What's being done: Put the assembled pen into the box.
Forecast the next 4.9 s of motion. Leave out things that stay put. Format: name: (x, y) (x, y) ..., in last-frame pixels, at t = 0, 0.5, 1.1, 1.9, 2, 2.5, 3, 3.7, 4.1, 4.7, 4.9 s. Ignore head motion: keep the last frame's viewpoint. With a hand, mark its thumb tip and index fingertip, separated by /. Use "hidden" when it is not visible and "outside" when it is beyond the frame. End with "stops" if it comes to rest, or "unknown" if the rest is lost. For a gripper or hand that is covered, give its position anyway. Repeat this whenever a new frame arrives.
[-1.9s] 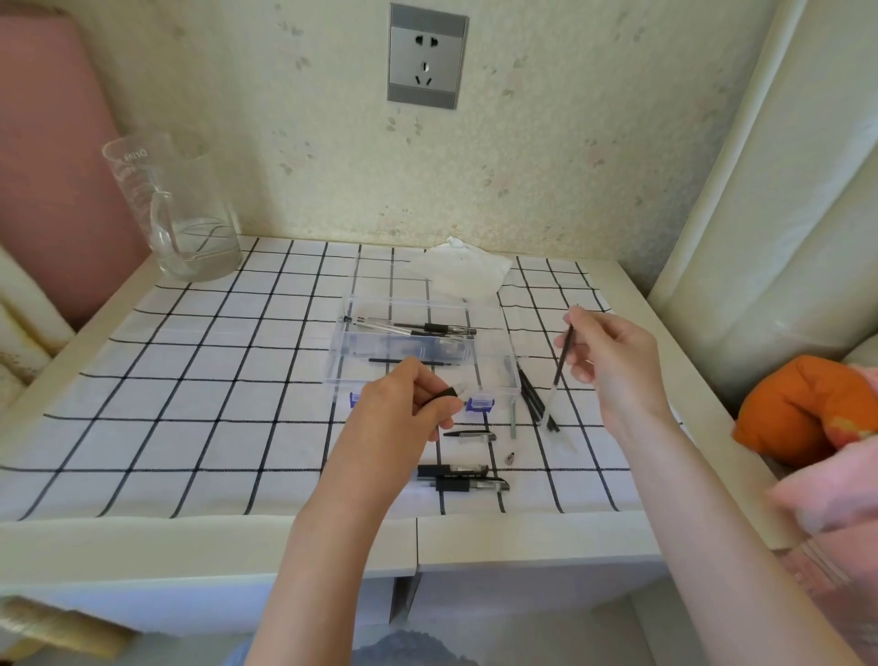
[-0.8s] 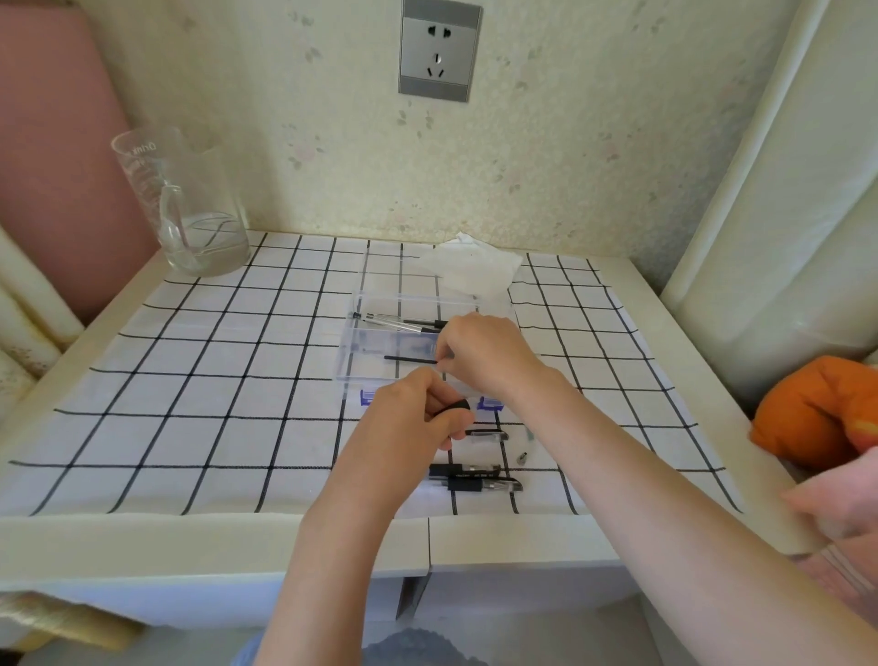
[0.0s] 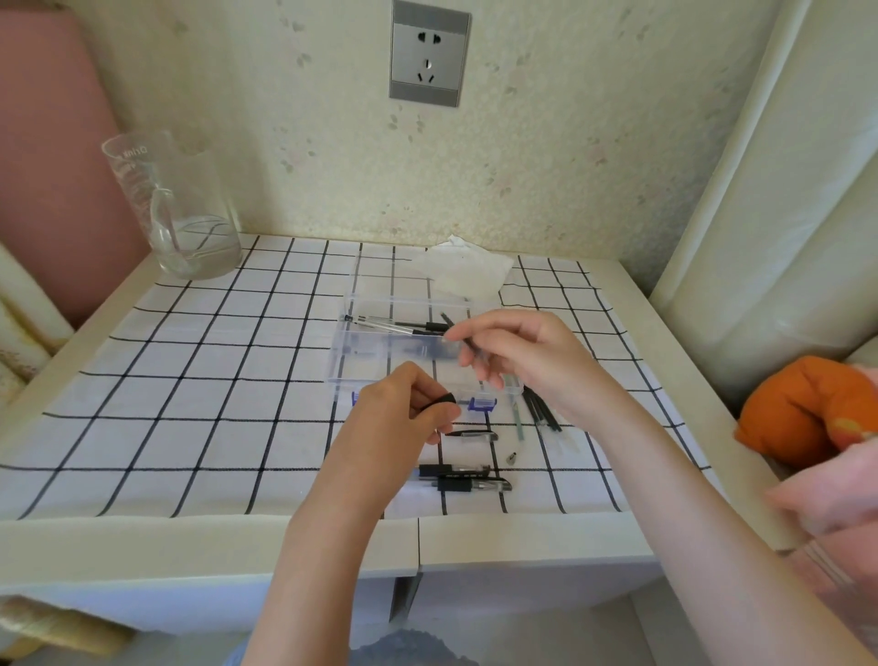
clear pen with black grip: (439, 402) (427, 382) (426, 381) (438, 366) (438, 365) (439, 365) (442, 372) stops
black ink refill: (464, 339) (506, 339) (510, 337) (454, 354) (453, 353) (456, 351) (462, 361) hidden hidden hidden hidden
small metal pen tip: (512, 457) (512, 457) (512, 457) (512, 457) (512, 457) (504, 458) (479, 350) (462, 368) stops
left hand: (455, 399)/(448, 397) (442, 377)/(443, 372) (440, 378)/(441, 372) (448, 364)/(456, 366) (448, 364)/(453, 365) (447, 360)/(451, 362) (450, 372)/(455, 372) (454, 373)/(458, 375) stops
right hand: (476, 345)/(446, 340) (549, 303)/(524, 325) (555, 298)/(529, 321) (471, 359)/(451, 366) (495, 366)/(478, 373) (499, 458)/(497, 458) (488, 345)/(474, 339) (462, 368)/(451, 357) (465, 366)/(455, 367) (462, 369)/(452, 364) (462, 361)/(448, 358)

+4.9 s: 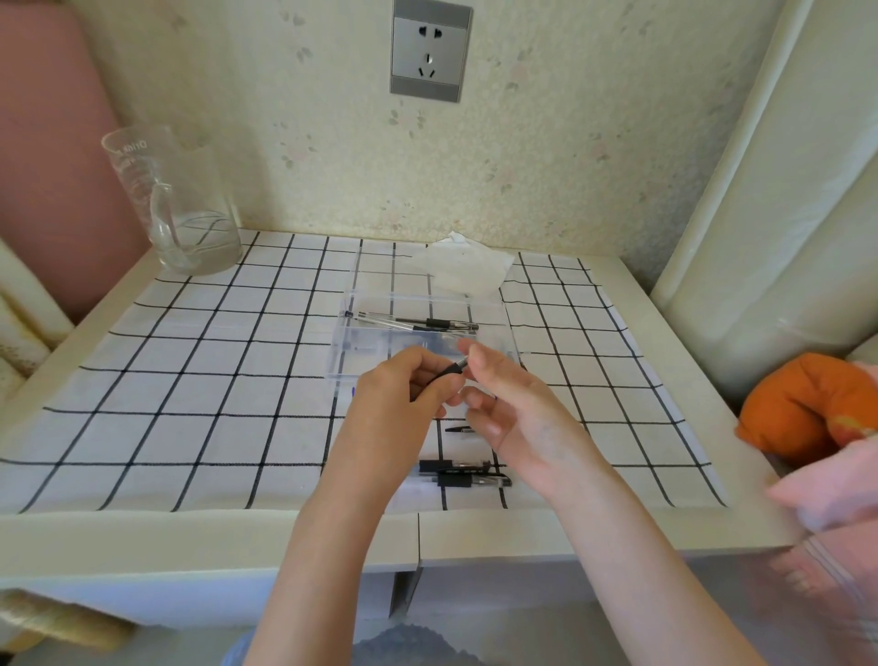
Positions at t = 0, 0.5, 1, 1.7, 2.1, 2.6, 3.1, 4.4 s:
clear pen with black grip: (446, 372) (446, 370) (449, 367) (435, 358) (434, 361) (441, 372) (446, 375) (418, 317)
small metal pen tip: (465, 364) (464, 362) (467, 358) (453, 343) (452, 345) (468, 357) hidden hidden
clear pen cap with black clip: (461, 430) (461, 430) (461, 430) (461, 430) (474, 416) (491, 355) (470, 366) (454, 313)
left hand: (457, 372)/(462, 373) (455, 370)/(460, 372) (460, 367)/(464, 372) (447, 355)/(448, 361) (436, 360)/(445, 355) (452, 376)/(459, 364) (456, 382)/(461, 370) (443, 457)/(448, 440)
right hand: (462, 356)/(449, 354) (466, 361)/(452, 352) (469, 349)/(448, 344) (478, 391)/(472, 384) (485, 421)/(479, 420) (505, 329)/(485, 342) (478, 341)/(460, 353) (468, 298)/(467, 294)

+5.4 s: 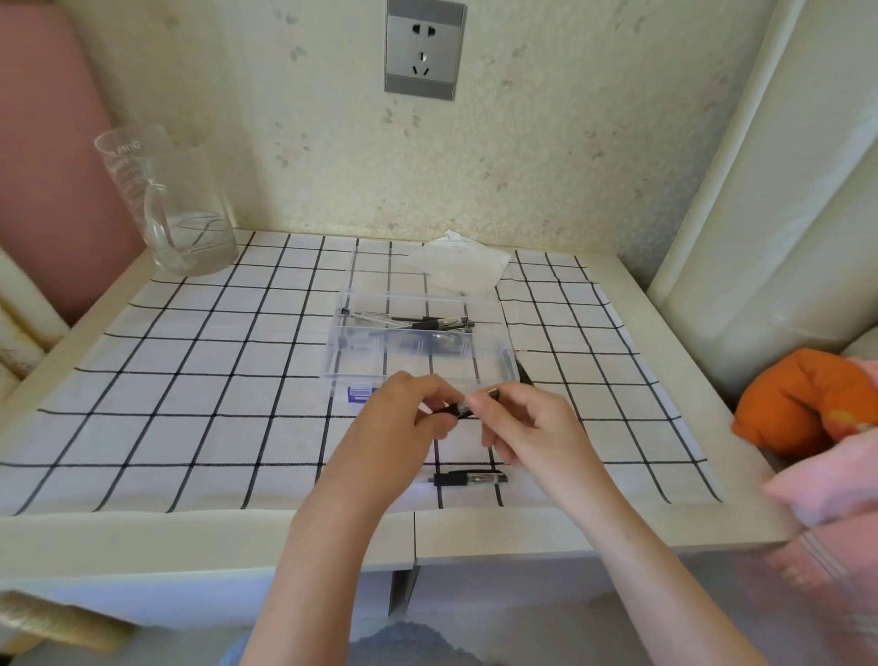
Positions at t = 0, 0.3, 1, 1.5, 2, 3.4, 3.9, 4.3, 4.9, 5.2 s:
clear pen with black grip: (444, 412) (438, 407) (424, 383) (447, 393) (456, 389) (458, 373) stops
small metal pen tip: hidden hidden (444, 367) (478, 376) (477, 378) (478, 362) (479, 368) (475, 365) (516, 359) (503, 448)
clear pen cap with black clip: (476, 402) (480, 394) (490, 428) (473, 451) stops
left hand: (455, 407)/(469, 400) (471, 394)/(473, 416) (443, 373)/(444, 380) (464, 393)/(475, 400) (469, 391)/(486, 409) (466, 373)/(463, 375) (461, 376)/(459, 377) stops
right hand: (469, 395)/(465, 412) (474, 393)/(470, 402) (478, 420)/(479, 418) (484, 387)/(470, 390) (477, 378)/(463, 375) (479, 364)/(463, 353) (470, 361)/(463, 363) (471, 366)/(458, 360) (513, 372)/(508, 365) (502, 459)/(498, 452)

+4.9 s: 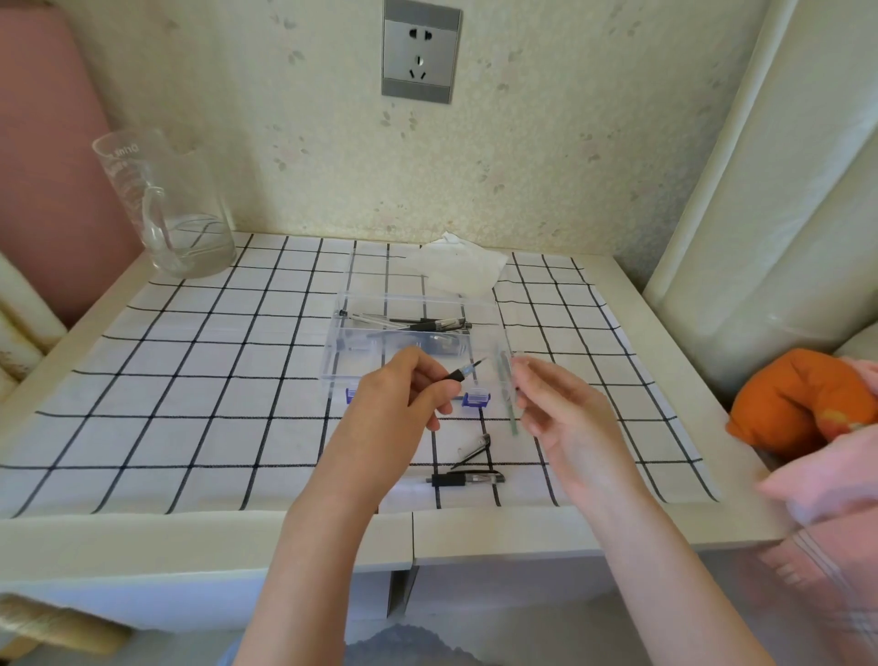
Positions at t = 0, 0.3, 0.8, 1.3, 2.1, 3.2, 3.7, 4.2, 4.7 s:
clear pen with black grip: (453, 378) (456, 380) (459, 385) (464, 384) (444, 385) (438, 411) (439, 404) (430, 385) (425, 379)
black ink refill: (473, 365) (477, 367) (478, 375) (488, 373) (641, 441) stops
black ink refill: hidden hidden hidden hidden hidden hidden (420, 345) (495, 335) (499, 336)
small metal pen tip: (513, 360) (500, 448) stops
left hand: (452, 377)/(452, 380) (456, 376)/(455, 381) (461, 383)/(458, 383) (467, 384)/(464, 387) (447, 382)/(445, 383) (443, 407)/(438, 409) (442, 403)/(436, 405) (435, 385)/(435, 383) (427, 377)/(441, 373)
right hand: (510, 373)/(505, 366) (499, 459)/(495, 452) (511, 446)/(505, 429) (499, 369)/(483, 366) (530, 334)/(529, 347) (432, 378)/(427, 380) (453, 332)/(428, 345) (544, 290)/(528, 303) (553, 294)/(533, 313)

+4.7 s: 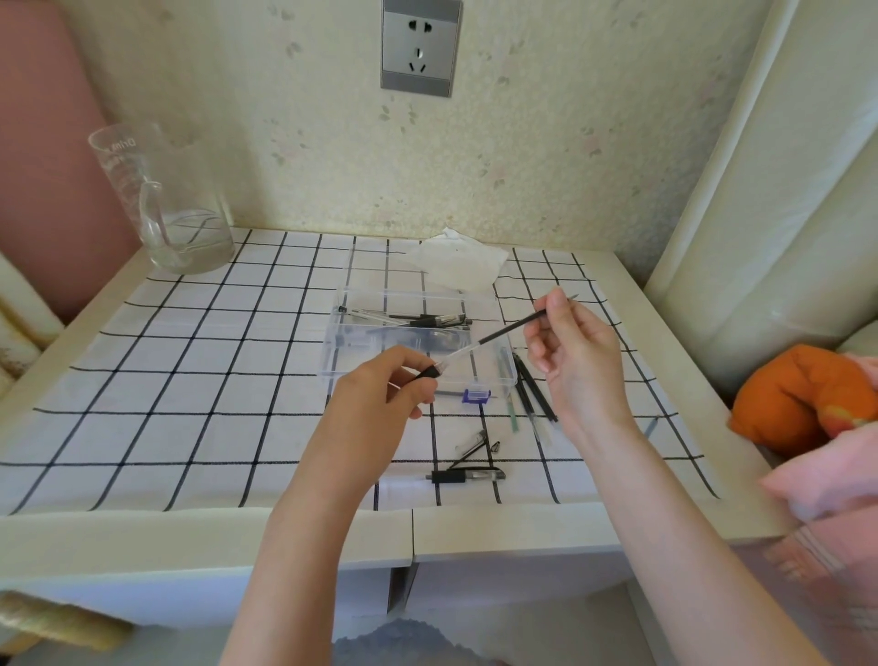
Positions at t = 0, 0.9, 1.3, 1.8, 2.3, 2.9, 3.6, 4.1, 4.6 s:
clear pen with black grip: (425, 375) (433, 369) (437, 373) (437, 373) (437, 372) (443, 372) (442, 373) (439, 371) (444, 378)
black ink refill: (499, 332) (452, 355) (457, 359) (459, 359) hidden hidden hidden hidden hidden
small metal pen tip: (495, 446) (495, 446) (495, 444) (473, 345) (454, 361) (458, 365) (459, 363) (456, 362) (462, 371)
left hand: (427, 374)/(441, 369) (434, 369)/(443, 366) (440, 373)/(447, 373) (440, 372)/(448, 371) (440, 372)/(448, 371) (445, 373)/(452, 373) (447, 375)/(452, 374) (444, 373)/(449, 370) (449, 378)/(457, 374)
right hand: (554, 290)/(534, 309) (496, 424)/(495, 415) (491, 438)/(490, 435) (474, 347)/(467, 343) (461, 359)/(456, 360) (451, 352)/(443, 363) (460, 350)/(444, 359) (450, 367)/(437, 355) (453, 361)/(443, 359)

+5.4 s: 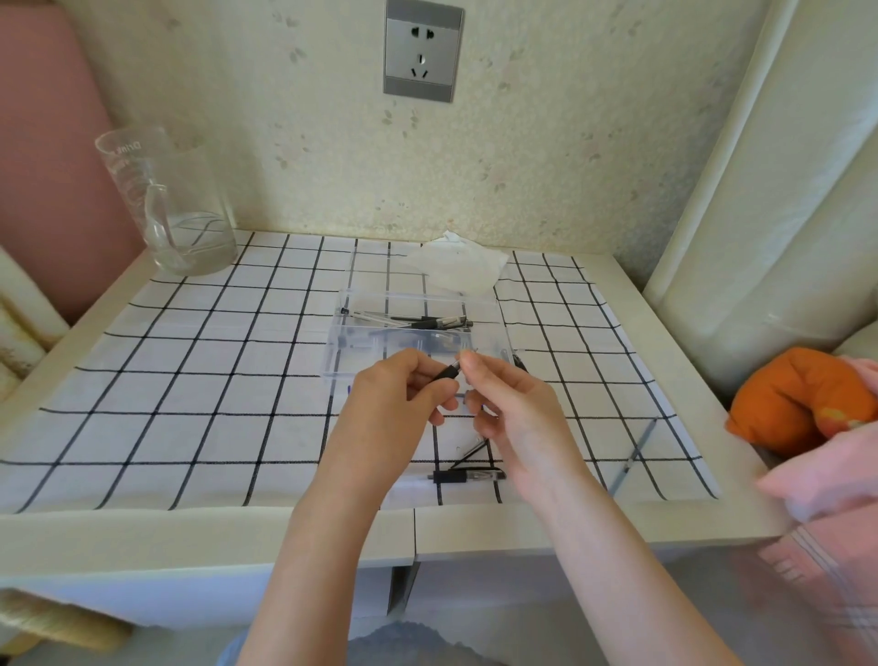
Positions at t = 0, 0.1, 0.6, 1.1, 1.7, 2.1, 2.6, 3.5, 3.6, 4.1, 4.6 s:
clear pen with black grip: (446, 373) (443, 376) (433, 373) (438, 378) (440, 373) (442, 377) (463, 347) (407, 322) stops
clear pen with black grip: (444, 477) (444, 477) (444, 477) (444, 477) (444, 477) (444, 477) (444, 477) (447, 474) (441, 453) (441, 401) (439, 402)
clear pen cap with black clip: (469, 449) (469, 449) (468, 440) (486, 362) (485, 358) (466, 370) (508, 330) hidden hidden hidden hidden
left hand: (450, 375)/(457, 377) (447, 376)/(454, 379) (440, 373)/(446, 369) (450, 383)/(454, 375) (454, 380)/(459, 371) (451, 383)/(461, 374) (447, 375)/(431, 332) (458, 477)/(459, 455) (453, 458)/(453, 440) (466, 394)/(468, 406) (469, 391)/(474, 410)
right hand: (460, 357)/(451, 362) (469, 366)/(459, 363) (465, 442)/(470, 435) (504, 339)/(483, 344) (504, 337)/(484, 338) (476, 355)/(459, 356) (527, 317)/(510, 308) (485, 328)/(460, 326) (486, 346)/(461, 342) (461, 380)/(452, 387) (463, 377)/(452, 392)

